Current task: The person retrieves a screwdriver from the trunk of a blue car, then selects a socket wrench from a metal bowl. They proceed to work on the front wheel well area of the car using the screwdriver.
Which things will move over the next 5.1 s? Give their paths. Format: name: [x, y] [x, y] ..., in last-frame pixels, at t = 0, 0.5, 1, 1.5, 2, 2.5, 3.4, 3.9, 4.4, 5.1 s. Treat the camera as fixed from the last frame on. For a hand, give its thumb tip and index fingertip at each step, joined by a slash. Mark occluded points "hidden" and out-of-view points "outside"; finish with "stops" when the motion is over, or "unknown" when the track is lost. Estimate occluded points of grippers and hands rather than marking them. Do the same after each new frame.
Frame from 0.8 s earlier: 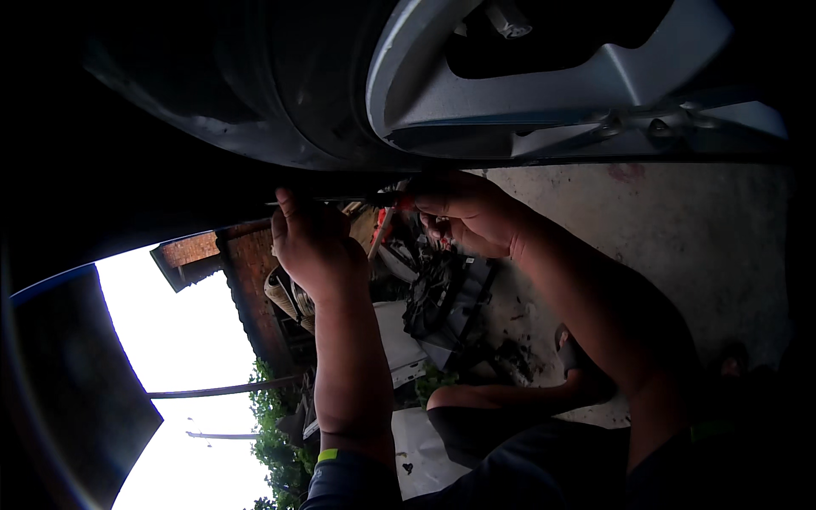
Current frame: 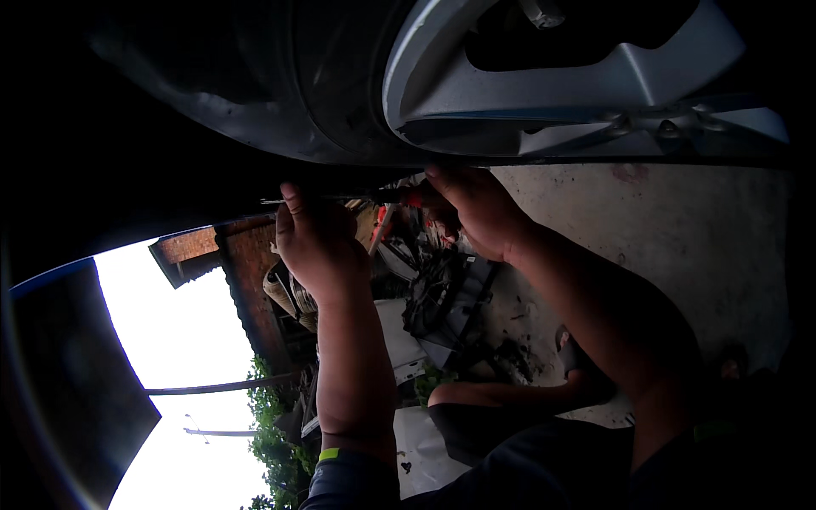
red and black handled screwdriver: [385, 195] [387, 194] [385, 200] [388, 192] [394, 193] [446, 172] [480, 182] [462, 259] [318, 299] hidden
left hand: [283, 184]/[314, 193] [280, 185]/[315, 190] [275, 189]/[309, 187] [288, 193]/[314, 195] [308, 204]/[326, 196] [447, 252]/[452, 237] [428, 256]/[438, 243] [397, 247]/[409, 229] [257, 261]/[261, 255] [285, 215]/[274, 216]
right hand: [426, 178]/[412, 187] [427, 179]/[420, 193] [429, 186]/[422, 195] [428, 193]/[422, 191] [435, 195]/[429, 187] [482, 178]/[478, 177] [510, 190]/[512, 192] [492, 259]/[489, 250] [303, 205]/[310, 195] [264, 193]/[269, 191]

